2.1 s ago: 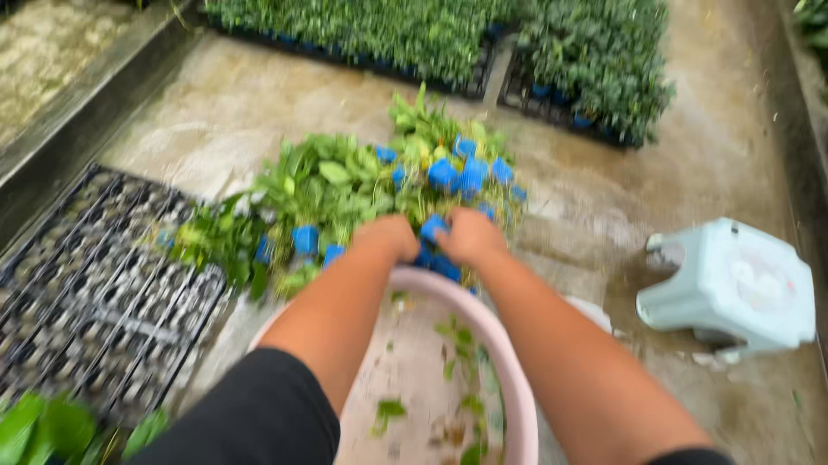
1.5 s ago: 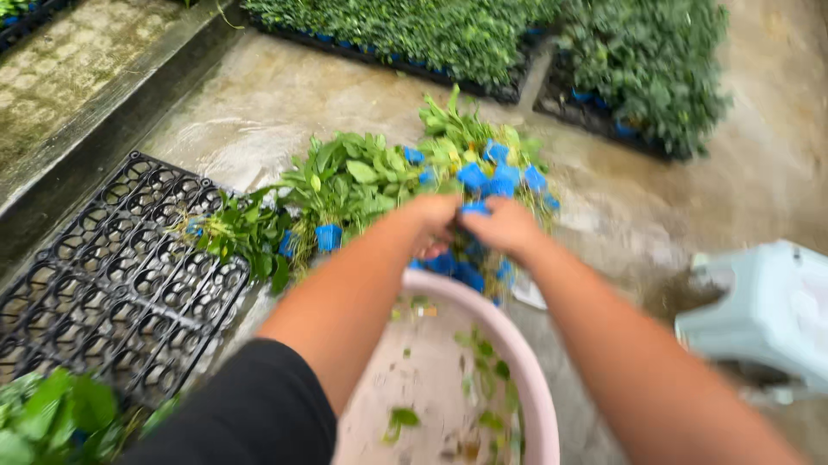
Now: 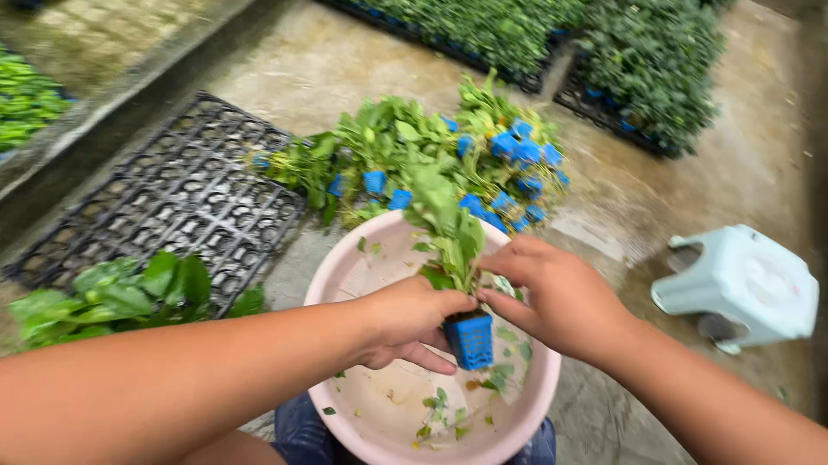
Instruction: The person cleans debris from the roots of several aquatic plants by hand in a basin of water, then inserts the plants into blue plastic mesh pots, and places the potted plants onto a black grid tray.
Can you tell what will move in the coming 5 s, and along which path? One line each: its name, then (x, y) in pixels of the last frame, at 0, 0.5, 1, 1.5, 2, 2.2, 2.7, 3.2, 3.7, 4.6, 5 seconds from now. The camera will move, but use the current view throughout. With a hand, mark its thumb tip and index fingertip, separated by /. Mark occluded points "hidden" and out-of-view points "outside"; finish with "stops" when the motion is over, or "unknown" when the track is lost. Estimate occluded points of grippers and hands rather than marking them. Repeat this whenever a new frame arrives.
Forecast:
leafy plant in blue mesh pot: (458, 271) (469, 273) (447, 255) (460, 246) (469, 241) (462, 253) (458, 253) (461, 260) (453, 257) (428, 232) (470, 244)
left hand: (476, 302)/(471, 311) (488, 313)/(483, 308) (460, 284)/(455, 286) (477, 288)/(473, 281) (481, 283)/(478, 280) (467, 263)/(470, 277) (477, 259)/(464, 277) (482, 271)/(477, 282) (470, 256)/(469, 275) (445, 273)/(439, 263) (469, 284)/(465, 270)
right hand: (486, 291)/(472, 266) (490, 299)/(482, 298) (516, 318)/(503, 308) (497, 297)/(488, 289) (502, 292)/(489, 293) (499, 291)/(488, 299) (506, 300)/(501, 290) (490, 307)/(493, 303) (494, 292)/(494, 271) (492, 302)/(485, 297) (473, 320)/(469, 296)

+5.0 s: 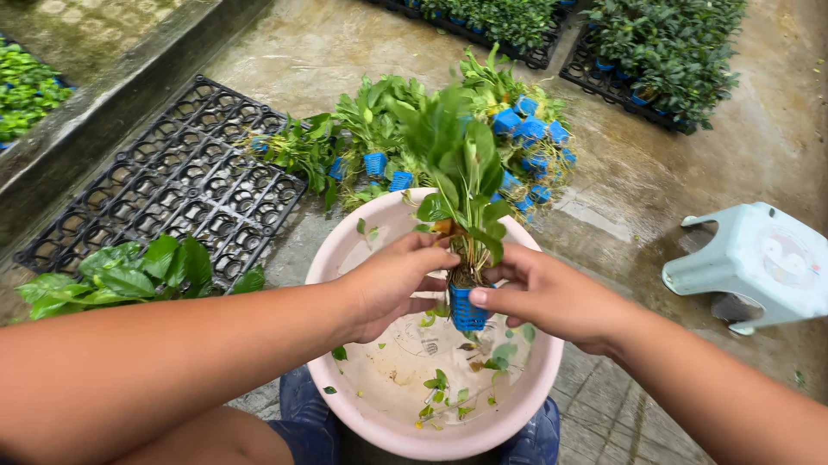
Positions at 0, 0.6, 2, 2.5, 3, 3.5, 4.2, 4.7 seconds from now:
leafy plant in blue mesh pot: (463, 220) (473, 213) (477, 236) (425, 232) (459, 217) (478, 246) (466, 240) (469, 238)
left hand: (461, 260)/(460, 247) (479, 280)/(481, 269) (477, 281)/(473, 293) (440, 259)/(446, 270) (457, 260)/(461, 266) (463, 280)/(470, 290) (473, 284)/(451, 274) (475, 270)/(459, 272)
right hand: (465, 296)/(463, 273) (493, 264)/(487, 255) (484, 271)/(472, 257) (497, 251)/(487, 250) (479, 289)/(461, 272) (467, 301)/(468, 299) (488, 288)/(482, 287) (486, 256)/(507, 255)

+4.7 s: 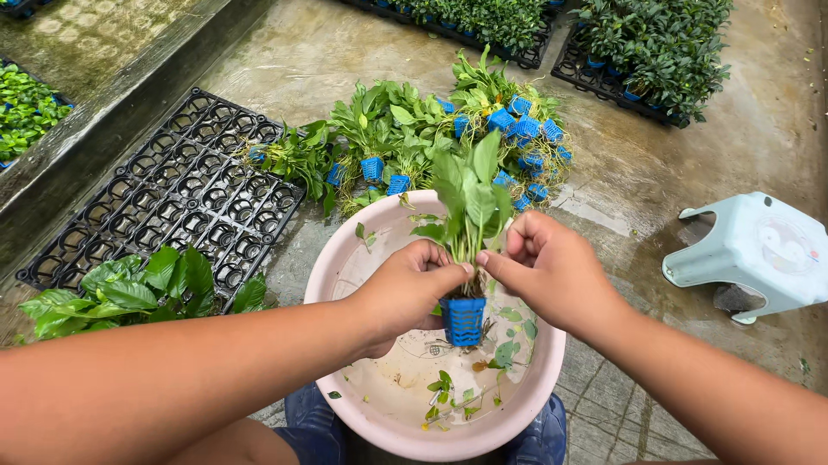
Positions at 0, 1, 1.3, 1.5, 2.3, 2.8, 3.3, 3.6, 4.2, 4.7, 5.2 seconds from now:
leafy plant in blue mesh pot: (467, 239) (476, 224) (479, 221) (471, 221) (463, 237) (469, 249) (448, 247) (448, 259) (459, 253) (462, 249) (468, 243)
left hand: (474, 270)/(458, 273) (469, 262)/(462, 262) (470, 254)/(461, 250) (466, 251)/(457, 248) (447, 264)/(444, 259) (456, 280)/(454, 271) (433, 261)/(430, 247) (447, 258)/(431, 251) (453, 270)/(461, 253) (457, 269)/(460, 247) (462, 271)/(466, 244)
right hand: (484, 256)/(505, 254) (479, 254)/(473, 256) (484, 244)/(479, 244) (483, 249)/(478, 255) (488, 258)/(479, 253) (487, 269)/(491, 252) (476, 293)/(466, 286) (486, 302)/(465, 284) (479, 271)/(464, 269) (474, 275)/(470, 266) (466, 282)/(467, 276)

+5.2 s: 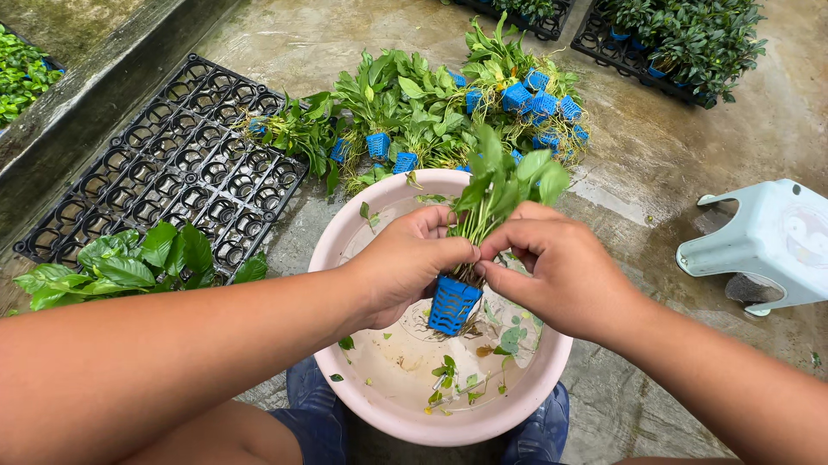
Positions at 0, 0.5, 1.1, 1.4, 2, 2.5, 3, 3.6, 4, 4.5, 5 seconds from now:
leafy plant in blue mesh pot: (480, 226) (457, 226) (468, 231) (486, 218) (470, 229) (447, 215) (451, 212) (460, 199) (443, 206) (438, 196) (449, 244)
left hand: (473, 256)/(478, 228) (451, 244)/(449, 226) (457, 241)/(462, 233) (466, 224)/(472, 228) (469, 295)/(453, 259) (473, 259)/(456, 273) (463, 251)/(458, 264) (482, 263)/(474, 252) (475, 259)/(469, 256) (452, 256)/(450, 246) (474, 276)/(473, 286)
right hand: (477, 268)/(478, 262) (473, 277)/(474, 280) (481, 276)/(473, 262) (479, 259)/(480, 250) (486, 243)/(473, 247) (485, 258)/(482, 281) (482, 256)/(472, 257) (487, 250)/(484, 246) (480, 260)/(472, 257) (512, 284)/(488, 272) (484, 280)/(467, 265)

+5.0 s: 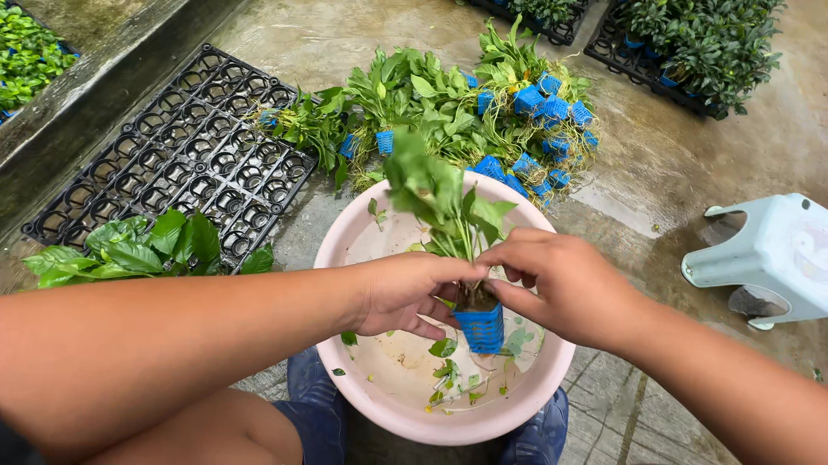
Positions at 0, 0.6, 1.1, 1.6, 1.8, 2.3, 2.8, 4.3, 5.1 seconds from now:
leafy plant in blue mesh pot: (459, 245) (421, 212) (438, 197) (292, 184) (263, 190) (214, 236) (103, 348) (81, 411) (17, 424)
black plastic grid tray: (179, 159) (179, 159) (179, 159) (179, 159) (159, 184) (180, 253) (155, 282) stops
long-rooted leafy plant in blue mesh pot: (303, 124) (303, 124) (303, 124) (303, 124) (303, 124) (303, 124) (303, 124) (303, 124) (334, 248)
left hand: (483, 278)/(481, 289) (446, 254)/(437, 255) (448, 242)/(434, 250) (239, 209)/(241, 205) (256, 255)/(246, 248) (223, 350)/(230, 339) (123, 375)/(70, 357) (40, 441)/(47, 422) (286, 255)/(287, 225)
right hand: (494, 283)/(477, 267) (498, 297)/(481, 293) (412, 254)/(435, 242) (252, 216)/(288, 205) (241, 221)/(267, 202) (151, 281)/(217, 260) (61, 396)/(87, 359) outside (305, 254)/(310, 226)

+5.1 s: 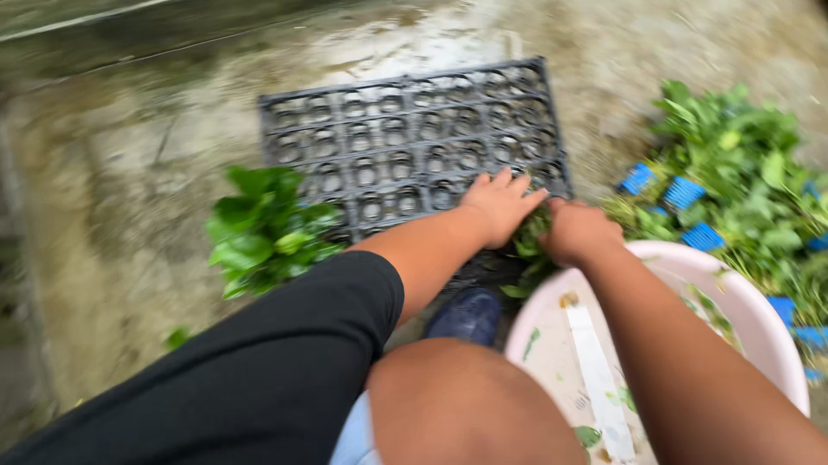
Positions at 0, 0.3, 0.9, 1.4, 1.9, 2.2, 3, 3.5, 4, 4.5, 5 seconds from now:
long-rooted leafy plant in blue mesh pot: (537, 239) (535, 253) (746, 216) outside outside outside outside outside outside outside outside
left hand: (514, 221)/(536, 194) (528, 211)/(538, 209) (764, 282)/(700, 254) outside outside outside outside outside outside outside outside/(797, 437)
right hand: (528, 232)/(544, 207) (531, 244)/(547, 222) (817, 278)/(806, 263) outside outside outside outside outside outside outside outside

